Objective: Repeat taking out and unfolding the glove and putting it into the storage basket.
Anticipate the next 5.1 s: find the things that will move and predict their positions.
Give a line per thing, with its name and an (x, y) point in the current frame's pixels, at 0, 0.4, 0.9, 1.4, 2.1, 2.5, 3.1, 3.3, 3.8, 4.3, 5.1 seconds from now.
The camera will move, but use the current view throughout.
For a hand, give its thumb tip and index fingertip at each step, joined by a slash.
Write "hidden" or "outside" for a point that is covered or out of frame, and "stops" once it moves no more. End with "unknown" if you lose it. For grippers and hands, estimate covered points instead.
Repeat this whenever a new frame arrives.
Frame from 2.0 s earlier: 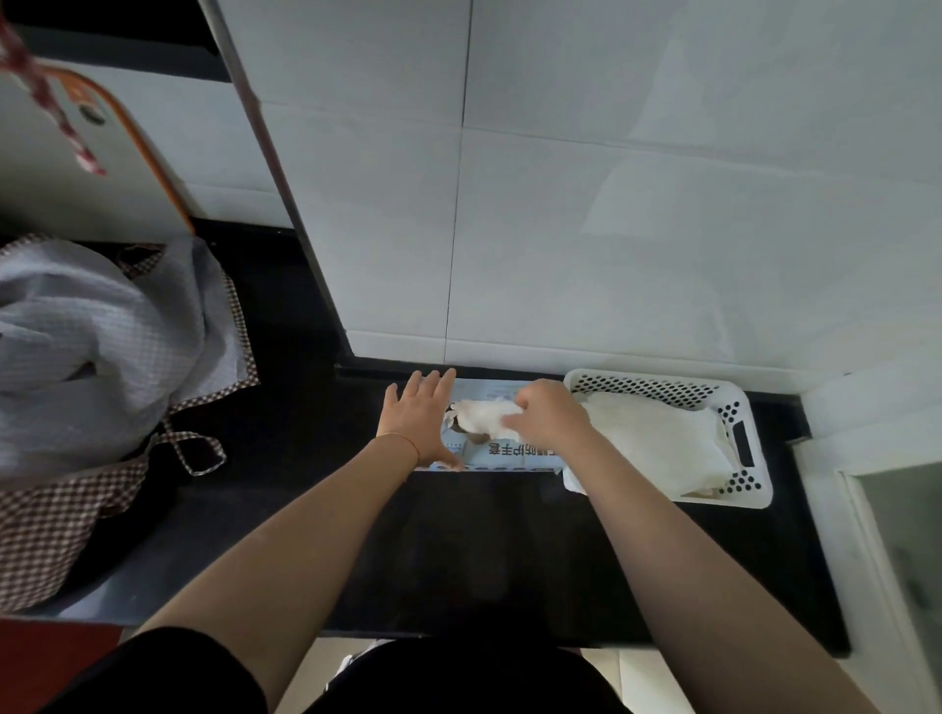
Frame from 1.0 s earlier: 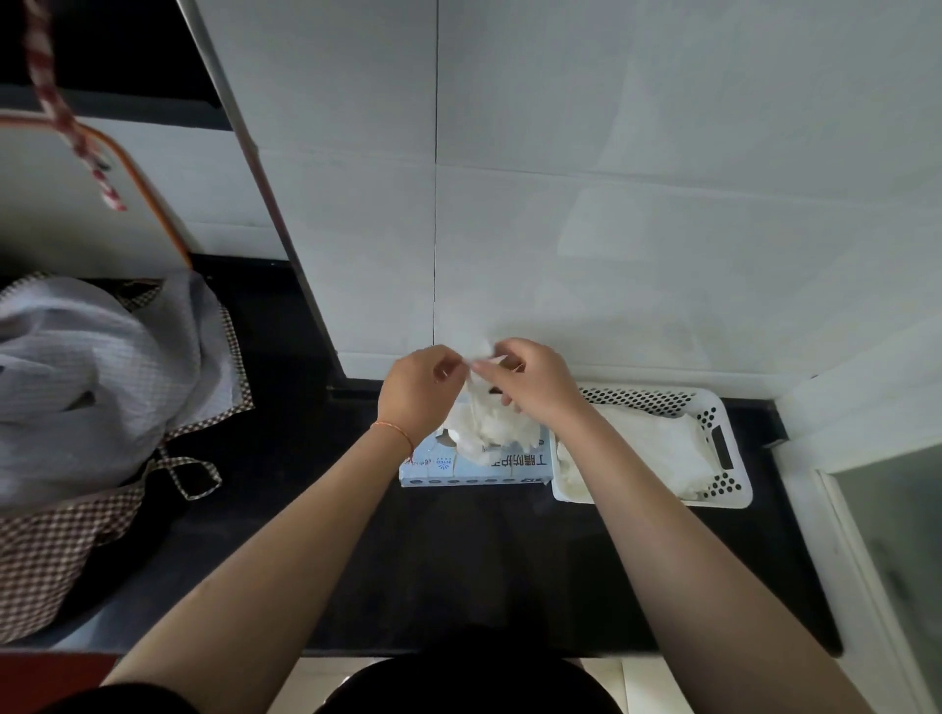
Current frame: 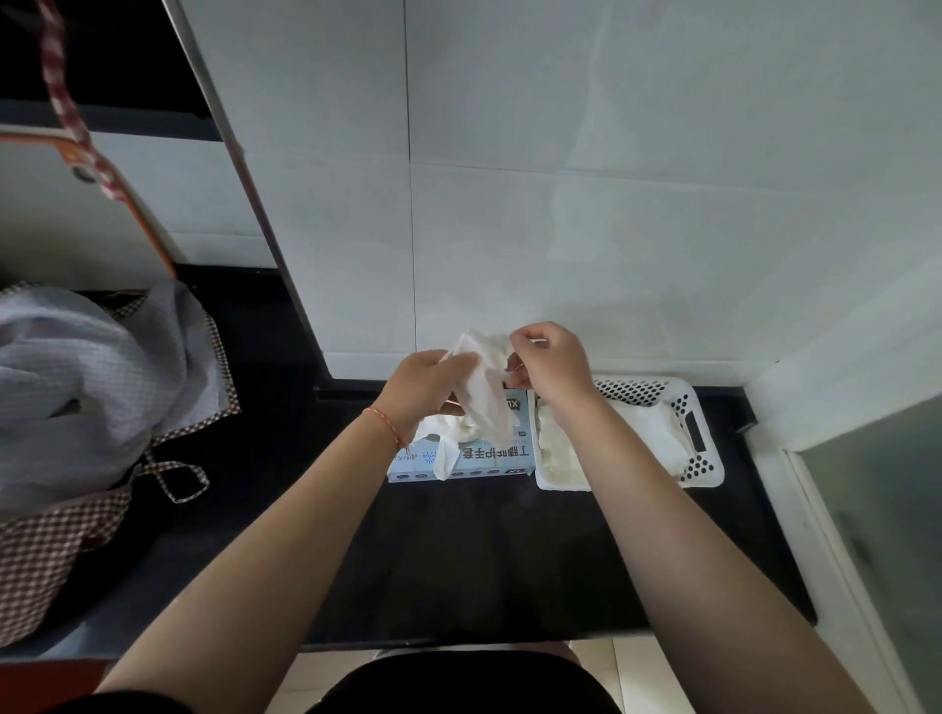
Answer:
white disposable glove: (483, 383) (512, 393) (557, 391) (629, 376) (644, 359) (613, 413) (680, 417) (701, 422) (693, 424) (653, 425) (653, 425)
left hand: (474, 358)/(475, 379) (475, 357)/(490, 375) (532, 380)/(523, 363) (554, 373)/(546, 330) (532, 371)/(515, 386) (528, 382)/(528, 385) (586, 384)/(585, 370) (624, 431)/(614, 408) (615, 445)/(602, 404) (578, 414)/(566, 389) (446, 334)/(445, 341)
right hand: (518, 338)/(515, 340) (488, 385)/(495, 366) (525, 377)/(522, 363) (560, 348)/(555, 339) (619, 313)/(630, 326) (616, 390)/(607, 383) (679, 421)/(655, 414) (674, 425)/(649, 411) (674, 433)/(656, 414) (644, 406)/(635, 389) (523, 360)/(515, 358)

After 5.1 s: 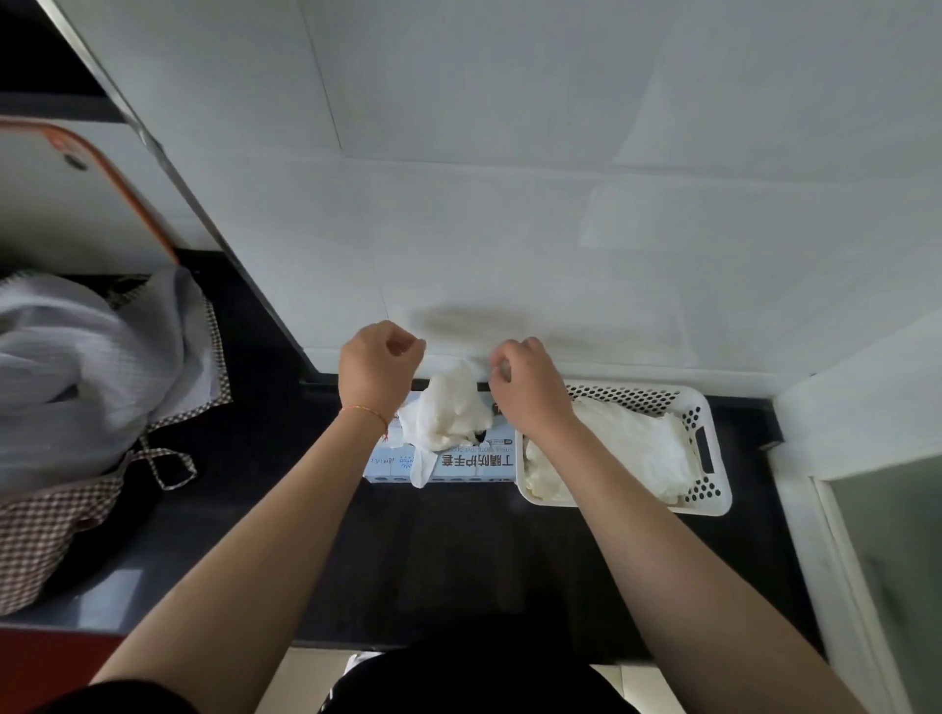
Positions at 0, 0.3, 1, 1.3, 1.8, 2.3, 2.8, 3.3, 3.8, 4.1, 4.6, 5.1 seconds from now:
white disposable glove: (447, 409) (467, 410) (428, 343) (447, 387) (520, 369) (536, 412) (572, 448) (613, 452) (626, 451) (627, 452) (609, 452) (609, 452)
white disposable glove: hidden hidden hidden hidden hidden hidden hidden (488, 417) (488, 417) (488, 417) (488, 417) (439, 402)
left hand: (416, 338)/(414, 345) (478, 413)/(463, 389) (382, 306)/(396, 311) (457, 325)/(462, 353) (487, 367)/(489, 386) (495, 367)/(477, 392) (540, 393)/(535, 408) (568, 395)/(579, 387) (614, 482)/(598, 410) (611, 493)/(597, 412) (476, 410)/(463, 392) (416, 365)/(411, 382)
right hand: (501, 368)/(494, 364) (494, 375)/(486, 374) (465, 376)/(465, 348) (461, 342)/(462, 324) (541, 306)/(543, 316) (607, 348)/(601, 364) (643, 434)/(632, 429) (685, 445)/(651, 415) (684, 449)/(671, 445) (678, 449)/(672, 434) (556, 405)/(556, 411) (490, 386)/(481, 396)

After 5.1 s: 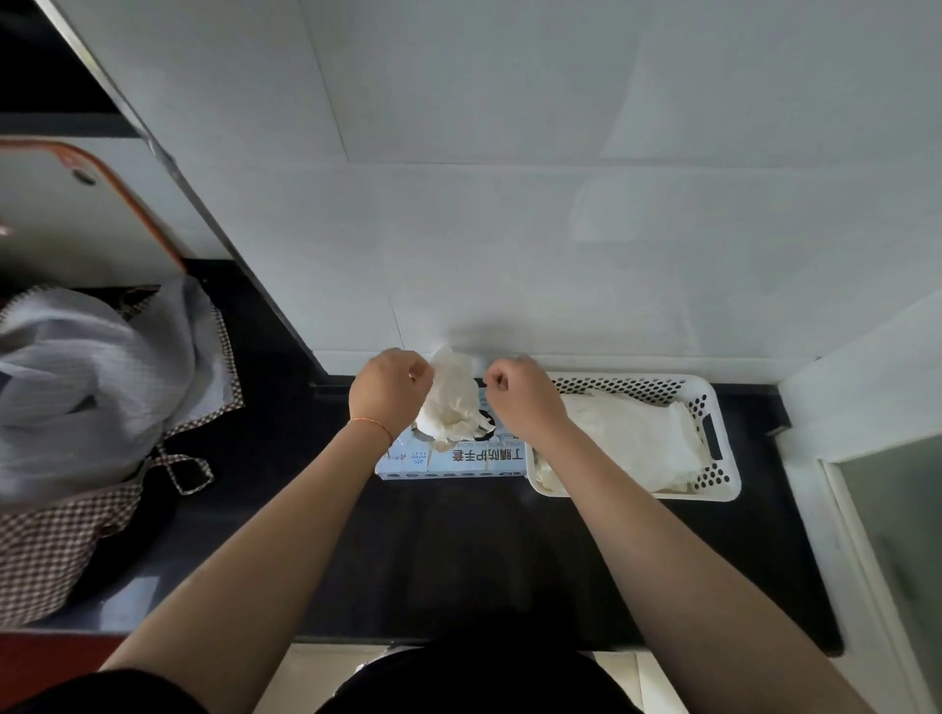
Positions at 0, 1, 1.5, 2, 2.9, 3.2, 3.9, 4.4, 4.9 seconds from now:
white disposable glove: (450, 397) (429, 404) (358, 369) (452, 440) (565, 396) (573, 398) (650, 436) (670, 438) (662, 438)
left hand: (425, 363)/(421, 380) (392, 379)/(392, 400) (358, 317)/(360, 335) (490, 350)/(492, 379) (524, 384)/(514, 402) (515, 368)/(515, 384) (592, 386)/(603, 375) (630, 473)/(614, 407) (620, 483)/(605, 406)
right hand: (498, 381)/(490, 392) (478, 391)/(462, 379) (460, 433)/(448, 422) (480, 369)/(489, 370) (618, 329)/(630, 340) (622, 353)/(627, 365) (693, 420)/(670, 414) (677, 437)/(666, 422) (673, 437)/(671, 417)

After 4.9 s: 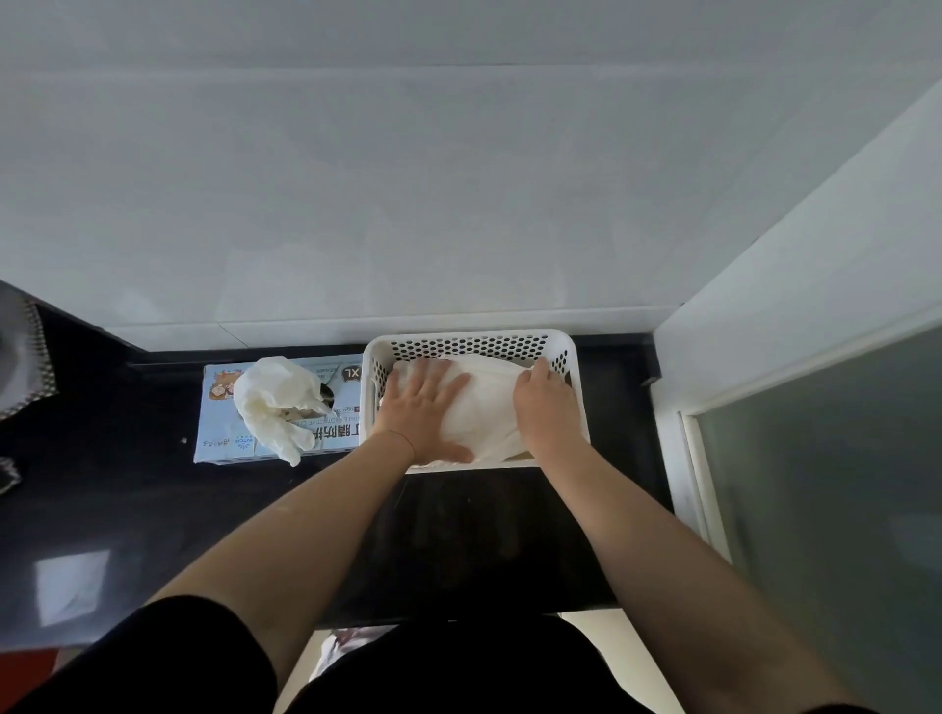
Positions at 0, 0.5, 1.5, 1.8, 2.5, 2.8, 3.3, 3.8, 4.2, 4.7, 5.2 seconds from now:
white disposable glove: (484, 408) (360, 456) (360, 456) (360, 456) (360, 456) (360, 456) (360, 456) (360, 456) (360, 456) hidden hidden
white disposable glove: (275, 397) (275, 397) (94, 334) (113, 389) (205, 374) (254, 382) (298, 356) (309, 359) (287, 383) (410, 412) (495, 409)
left hand: (474, 451)/(464, 368) (325, 375)/(297, 334) (150, 281)/(153, 302) (194, 285)/(194, 315) (251, 325)/(269, 313) (294, 332)/(291, 332) (283, 321)/(290, 321) (311, 350)/(315, 348) (276, 326)/(263, 341) (409, 353)/(403, 358) (472, 395)/(474, 373)
right hand: (531, 397)/(533, 376) (401, 363)/(403, 352) (179, 332)/(220, 263) (216, 325)/(217, 307) (256, 277)/(295, 281) (279, 276)/(305, 285) (352, 272)/(361, 274) (366, 261)/(361, 278) (320, 319)/(344, 338) (481, 380)/(484, 366) (533, 380)/(513, 381)

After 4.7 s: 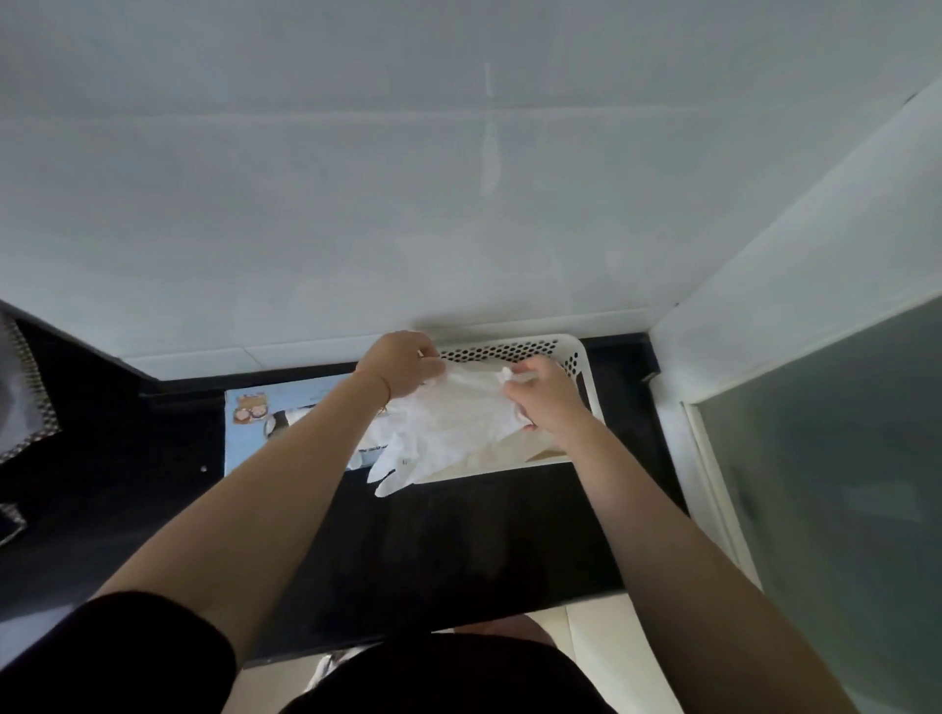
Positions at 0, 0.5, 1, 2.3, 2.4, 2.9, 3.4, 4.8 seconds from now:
white disposable glove: (449, 420) (522, 412) (518, 410) (489, 421) stops
white disposable glove: (330, 428) (330, 428) (330, 428) (330, 428) (337, 426) (297, 420) (309, 434) (268, 355)
left hand: (439, 364)/(433, 369) (500, 400)/(498, 379) (510, 428)/(490, 373) (344, 405)/(324, 394) (315, 415)/(301, 412) (257, 388)/(254, 392) (296, 404)/(295, 419) (255, 314)/(249, 340)
right hand: (510, 384)/(512, 371) (554, 382)/(534, 384) (566, 397)/(558, 389) (383, 390)/(390, 382) (363, 405)/(369, 405) (344, 394)/(342, 404) (326, 403)/(320, 387) (292, 344)/(306, 338)

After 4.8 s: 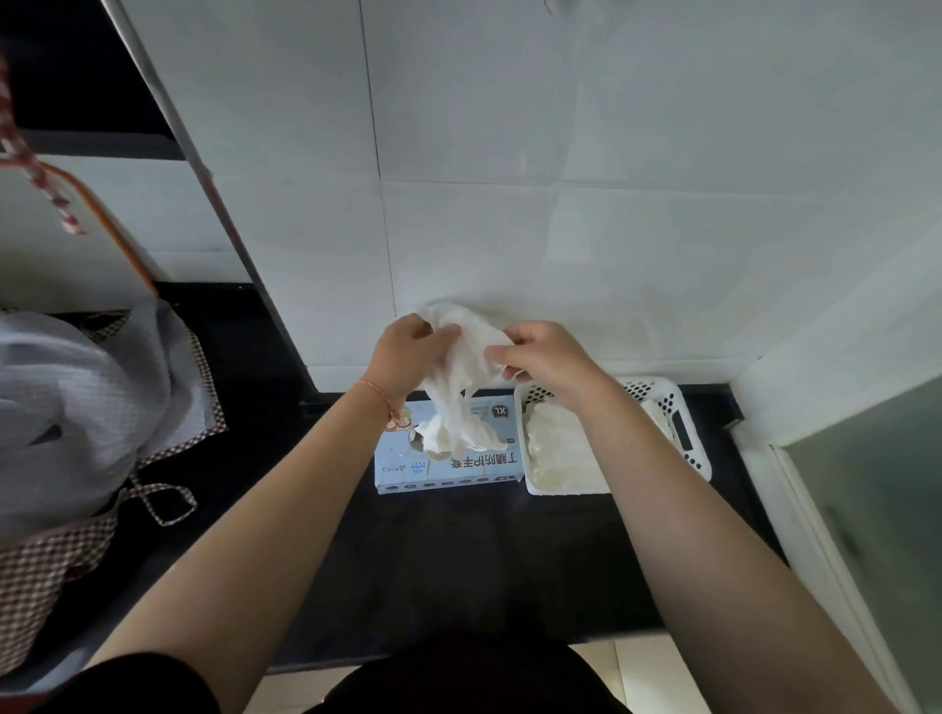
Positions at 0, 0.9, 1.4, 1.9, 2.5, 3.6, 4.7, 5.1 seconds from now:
white disposable glove: (459, 361) (580, 403) (594, 394) (588, 429) (625, 440) (602, 440) stops
white disposable glove: hidden (466, 435) (466, 435) (466, 435) (466, 435) (466, 435) (446, 417) (470, 396)
left hand: (458, 328)/(441, 350) (561, 370)/(547, 369) (557, 405)/(551, 405) (573, 399)/(559, 390) (613, 438)/(607, 412) (619, 449)/(589, 405) (413, 385)/(426, 371) (453, 375)/(446, 367)
right hand: (484, 352)/(489, 350) (582, 322)/(583, 338) (609, 335)/(603, 346) (650, 413)/(637, 406) (648, 427)/(633, 416) (644, 414)/(630, 391) (475, 377)/(479, 397) (472, 321)/(491, 348)

